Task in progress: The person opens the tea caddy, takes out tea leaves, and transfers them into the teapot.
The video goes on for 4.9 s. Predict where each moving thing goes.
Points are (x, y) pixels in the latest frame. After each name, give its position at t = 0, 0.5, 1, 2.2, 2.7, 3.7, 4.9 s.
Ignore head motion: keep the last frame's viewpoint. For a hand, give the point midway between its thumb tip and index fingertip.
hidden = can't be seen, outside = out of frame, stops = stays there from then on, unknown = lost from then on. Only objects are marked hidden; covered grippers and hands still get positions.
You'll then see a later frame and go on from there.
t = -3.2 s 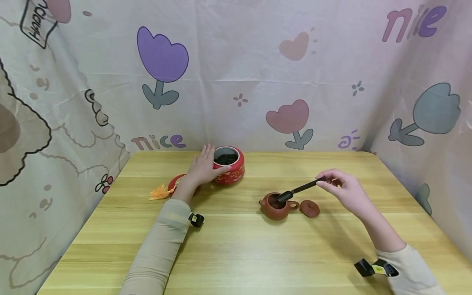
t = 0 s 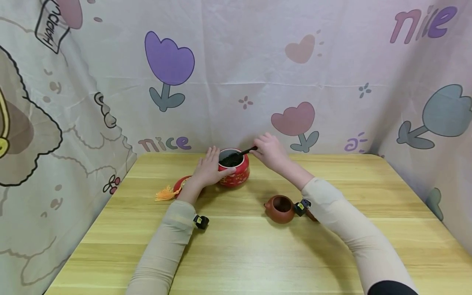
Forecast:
dark tea scoop: (243, 153) (237, 154) (240, 156) (244, 154) (247, 153) (254, 150) (288, 157)
right hand: (248, 150) (239, 151) (238, 154) (251, 150) (257, 148) (266, 145) (304, 154)

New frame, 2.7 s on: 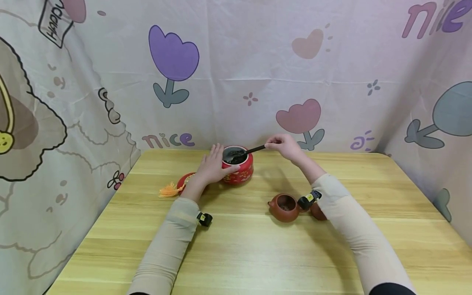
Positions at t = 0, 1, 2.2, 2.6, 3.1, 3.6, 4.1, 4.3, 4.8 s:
dark tea scoop: (251, 151) (259, 148) (294, 156) (303, 166) (310, 179) (312, 188) (313, 190) (312, 192) (311, 194)
right hand: (262, 145) (271, 143) (310, 153) (321, 163) (328, 176) (331, 184) (333, 185) (331, 186) (329, 186)

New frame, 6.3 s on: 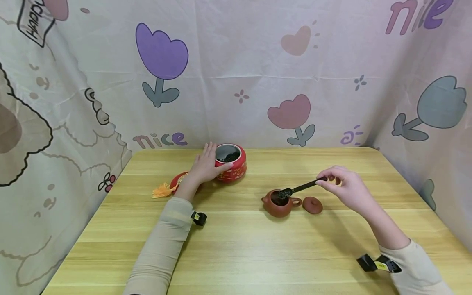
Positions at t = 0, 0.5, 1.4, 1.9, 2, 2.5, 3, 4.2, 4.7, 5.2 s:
dark tea scoop: (302, 187) (301, 187) (302, 183) (306, 183) (308, 182) (324, 172) (338, 169) (350, 176) (351, 179) (352, 180)
right hand: (314, 182) (313, 183) (317, 179) (322, 177) (325, 176) (339, 171) (348, 172) (359, 185) (358, 189) (355, 175)

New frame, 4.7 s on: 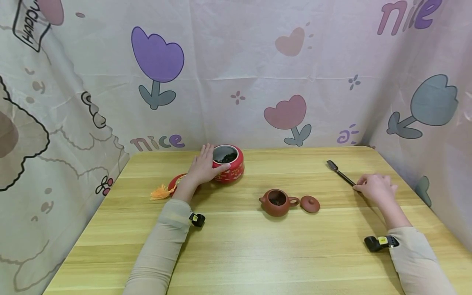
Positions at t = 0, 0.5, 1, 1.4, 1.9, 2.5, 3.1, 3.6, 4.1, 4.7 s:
left hand: (216, 154) (216, 155) (215, 153) (220, 153) (241, 166) (264, 189) (274, 198) unknown
right hand: (355, 187) (351, 174) (354, 164) (353, 159) (339, 164) (321, 175) (307, 197) stops

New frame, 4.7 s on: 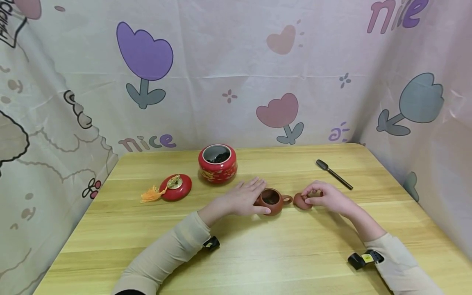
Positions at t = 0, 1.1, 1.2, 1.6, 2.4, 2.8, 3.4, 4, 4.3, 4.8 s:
brown clay teapot lid: (303, 201) (299, 190) (296, 189) (285, 189) (271, 194) (270, 195) stops
right hand: (301, 200) (297, 188) (295, 187) (283, 187) (269, 193) (267, 195) (266, 197) (267, 194) (269, 188) (260, 173)

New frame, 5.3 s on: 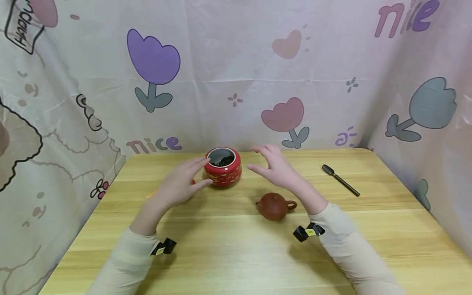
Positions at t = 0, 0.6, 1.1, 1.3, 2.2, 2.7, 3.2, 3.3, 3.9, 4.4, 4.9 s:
red tea caddy lid with tassel: (180, 189) (180, 189) (181, 189) (181, 189) (181, 188) (181, 186) (183, 177) (184, 174) (191, 162) (199, 156) (213, 152)
left hand: (205, 171) (178, 172) (172, 181) (170, 186) (170, 186) (170, 184) (173, 174) (173, 171) (181, 159) (188, 152) (203, 149)
right hand: (245, 158) (224, 152) (222, 158) (222, 159) unknown

